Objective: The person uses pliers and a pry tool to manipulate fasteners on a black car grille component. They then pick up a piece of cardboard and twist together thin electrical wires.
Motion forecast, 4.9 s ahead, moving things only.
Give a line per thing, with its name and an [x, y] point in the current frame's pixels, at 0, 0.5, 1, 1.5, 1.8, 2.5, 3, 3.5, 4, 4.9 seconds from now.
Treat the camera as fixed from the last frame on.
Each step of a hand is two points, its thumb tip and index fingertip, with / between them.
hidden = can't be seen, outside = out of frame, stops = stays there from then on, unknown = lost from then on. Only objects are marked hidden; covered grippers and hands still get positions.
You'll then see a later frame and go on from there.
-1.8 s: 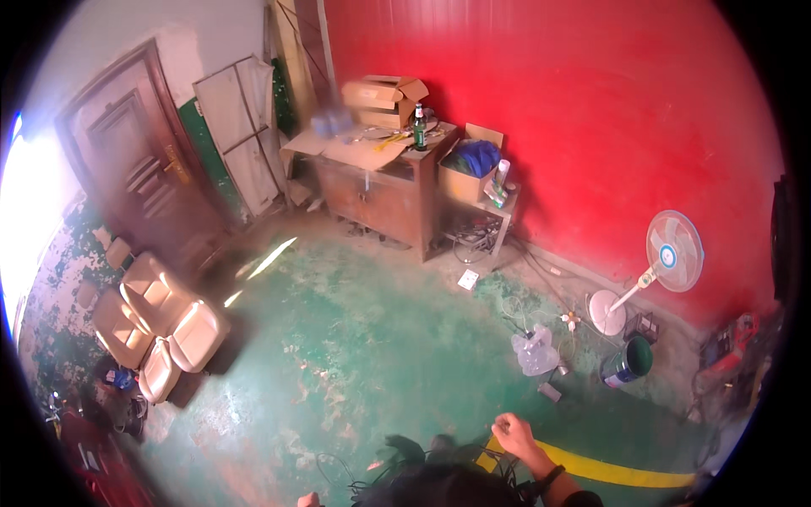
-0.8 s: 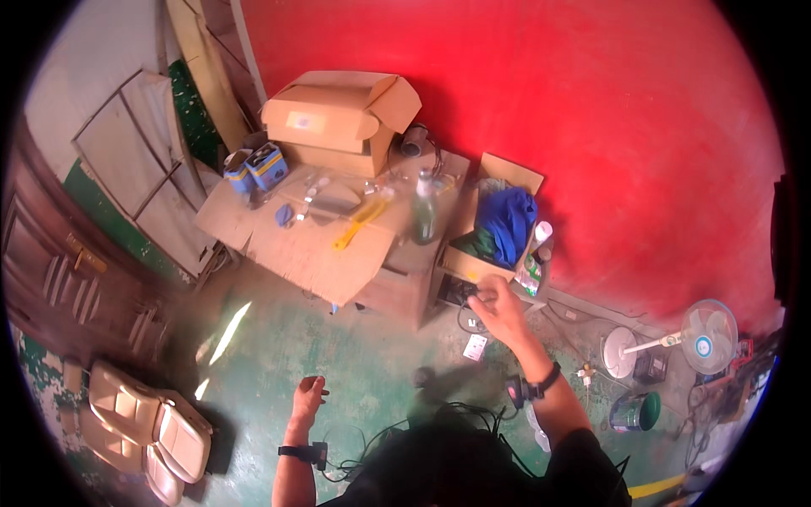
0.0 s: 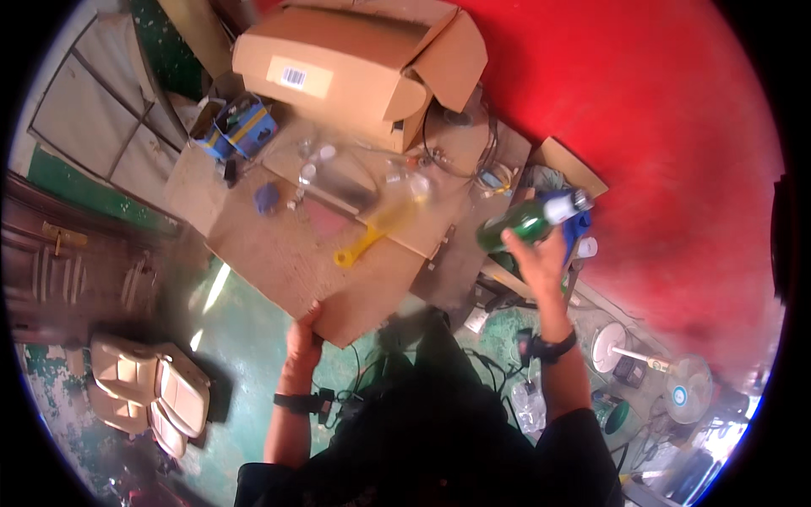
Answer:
green glass bottle: [530, 222] [555, 191] [559, 188] [557, 163] [550, 143] [538, 131] stops
flat cardboard sheet: [323, 260] [345, 226] [352, 194] [363, 203] [354, 209] [332, 237] [325, 245] [331, 247] [331, 248] [318, 244]
yellow-handled brush: [369, 240] [369, 240] [369, 240] [369, 240] [369, 240] [369, 240] [369, 240] [369, 240] [369, 240] [402, 162]
wide metal scraper: [342, 189] [342, 189] [342, 189] [342, 189] [342, 189] [342, 189] [342, 189] [342, 189] [342, 189] [388, 185]
pink plastic spreader: [326, 221] [326, 221] [326, 221] [326, 221] [326, 221] [326, 221] [326, 221] [326, 221] [326, 221] [404, 214]
small metal socket wrench: hidden hidden hidden hidden hidden [406, 165] [406, 165] [396, 181] [398, 181] hidden
left hand: [319, 300]/[322, 291] [275, 212]/[284, 209] [268, 150]/[269, 170] [272, 159]/[275, 176] [264, 178]/[279, 178] [292, 250]/[305, 247] [305, 302]/[309, 292] [311, 315]/[318, 308] [319, 323]/[326, 315] [326, 312]/[334, 300]
right hand: [510, 232]/[533, 208] [537, 200]/[555, 182] [544, 192]/[559, 177] [537, 165]/[554, 154] [534, 145]/[554, 136] [526, 143]/[541, 126] [478, 193]/[481, 180] [415, 221]/[410, 207] [405, 224]/[400, 201] [452, 224]/[433, 197]

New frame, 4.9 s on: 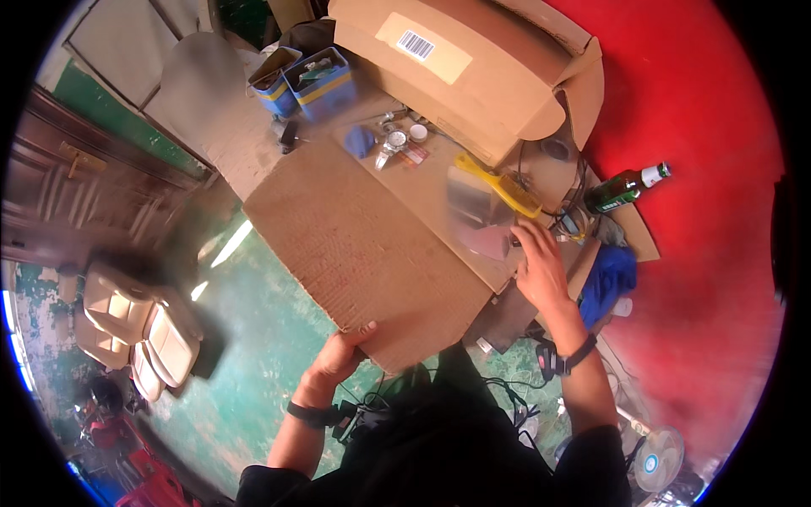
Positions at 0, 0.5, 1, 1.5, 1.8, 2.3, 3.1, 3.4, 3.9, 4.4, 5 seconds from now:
flat cardboard sheet: [380, 247] [392, 244] [444, 166] [443, 152] [442, 151] [444, 152] [389, 242] [403, 245] stops
thin metal drill bit: hidden hidden hidden [466, 232] [466, 232] [466, 232] [367, 389] [446, 460] outside outside outside
left hand: [374, 325]/[382, 310] [367, 276]/[394, 289] [321, 311]/[343, 312] [362, 277]/[361, 268] [417, 186]/[417, 168] [433, 199]/[445, 181] [370, 391]/[380, 384] [439, 444]/[449, 441] outside outside outside
right hand: [527, 261]/[518, 229] [508, 294]/[500, 269] [529, 238]/[553, 252] [538, 237]/[553, 243] [544, 248]/[549, 237] [539, 257]/[547, 248] [493, 300]/[490, 287] [505, 395]/[516, 377] outside outside outside

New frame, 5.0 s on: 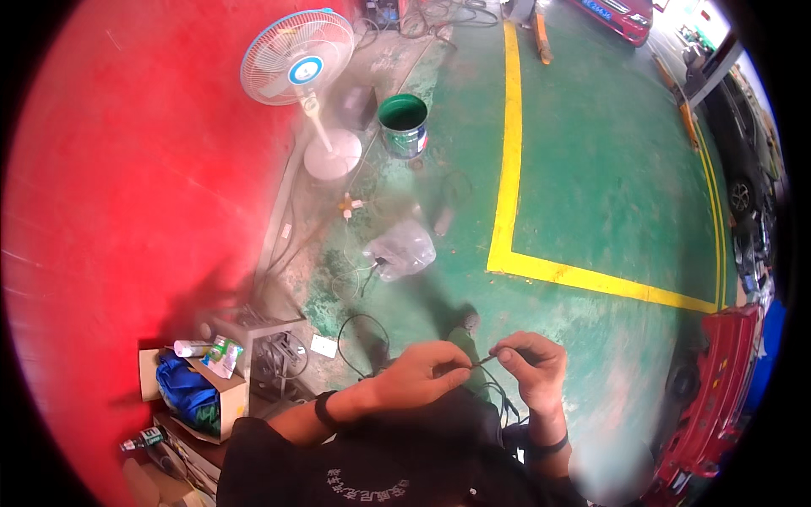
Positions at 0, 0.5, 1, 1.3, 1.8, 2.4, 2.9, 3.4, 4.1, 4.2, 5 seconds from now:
thin metal drill bit: [483, 361] [600, 247] [628, 109] [635, 82] [634, 48] [596, 0] outside outside outside outside outside
left hand: [464, 374]/[465, 366] [578, 266]/[578, 256] [614, 122]/[614, 114] [621, 92]/[621, 91] [630, 61]/[628, 66] [598, 11]/[597, 12] outside outside outside outside outside
right hand: [499, 352]/[498, 347] [604, 260]/[602, 256] [637, 134]/[634, 133] [643, 98]/[641, 102] [636, 52]/[636, 54] [598, 5]/[598, 6] outside outside outside outside outside

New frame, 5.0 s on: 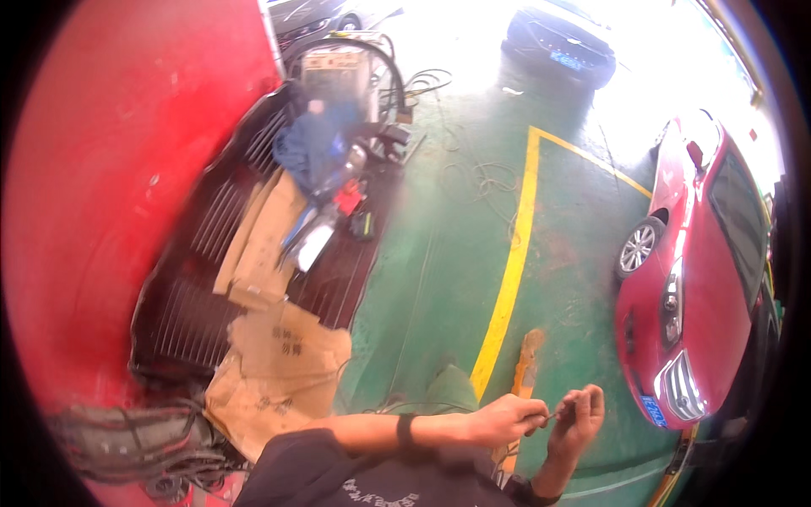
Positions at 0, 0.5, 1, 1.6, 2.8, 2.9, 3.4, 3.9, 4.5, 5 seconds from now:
thin metal drill bit: [553, 416] [526, 172] [516, 88] [512, 44] [491, 6] [488, 4] outside outside outside outside
left hand: [544, 424]/[545, 422] [522, 181]/[521, 183] [511, 89]/[510, 92] [509, 46]/[511, 51] [492, 8]/[492, 11] [489, 5]/[489, 7] outside outside outside outside
right hand: [588, 391]/[584, 391] [537, 158]/[534, 159] [523, 85]/[523, 85] [517, 38]/[516, 39] [492, 3]/[492, 4] outside/[487, 0] outside outside outside outside

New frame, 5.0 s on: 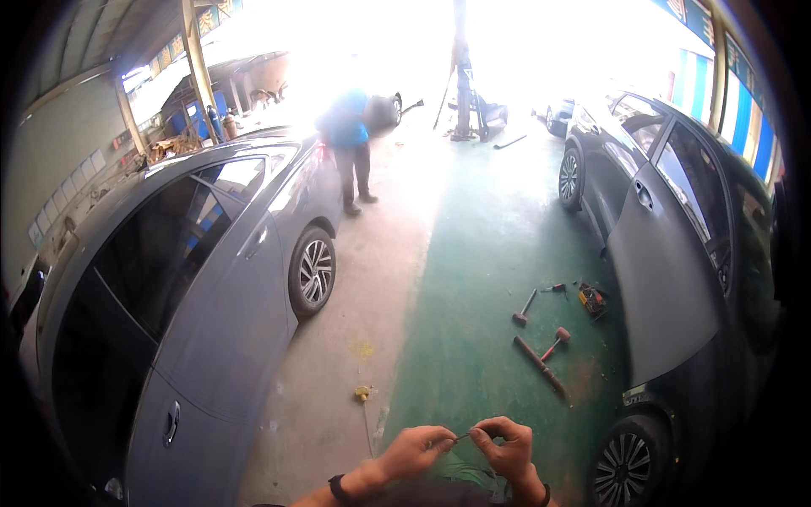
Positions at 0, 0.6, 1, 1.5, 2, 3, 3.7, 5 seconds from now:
thin metal drill bit: [463, 436] [442, 235] [438, 178] [438, 142] [438, 120] [422, 102] [375, 96] [285, 110]
left hand: [452, 446]/[453, 440] [438, 246]/[438, 242] [435, 187]/[435, 187] [432, 145]/[432, 145] [438, 127]/[440, 125] [422, 103]/[423, 104] [375, 97]/[376, 99] [286, 111]/[286, 112]
right hand: [472, 432]/[476, 429] [449, 229]/[451, 229] [442, 171]/[443, 171] [437, 129]/[439, 130] [441, 117]/[443, 115] [422, 101]/[423, 100] [376, 94]/[376, 94] [284, 107]/[286, 108]

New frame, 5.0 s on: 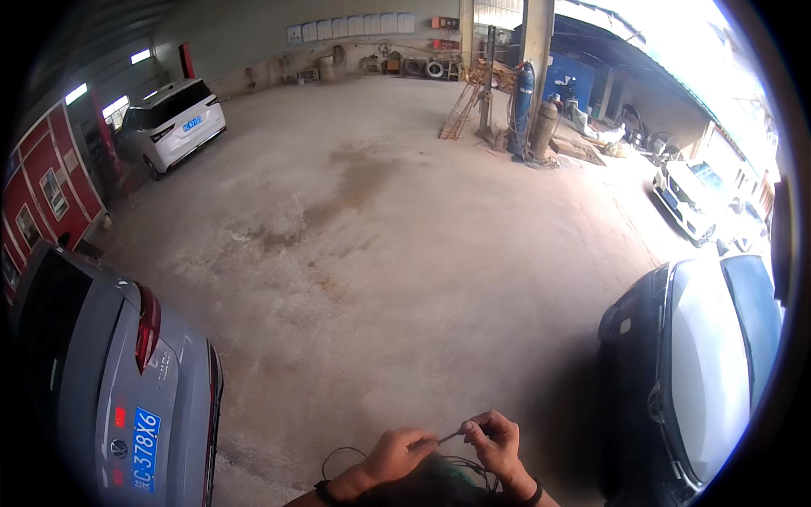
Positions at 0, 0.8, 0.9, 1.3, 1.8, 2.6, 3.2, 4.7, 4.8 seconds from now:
thin metal drill bit: [450, 436] [423, 187] [424, 175] [417, 138] [423, 111] [422, 92] hidden [424, 64] [424, 64]
left hand: [435, 446]/[436, 441] [416, 193]/[418, 197] [416, 181]/[418, 184] [412, 147]/[412, 149] [420, 115]/[421, 116] [418, 96]/[419, 97] [421, 80]/[422, 80] [423, 66]/[424, 66] [424, 65]/[424, 66]
right hand: [464, 424]/[468, 430] [429, 179]/[428, 181] [431, 165]/[429, 169] [424, 127]/[423, 129] [428, 104]/[428, 107] [425, 87]/[426, 88] [427, 77]/[428, 78] [425, 63]/[426, 63] [425, 63]/[426, 63]

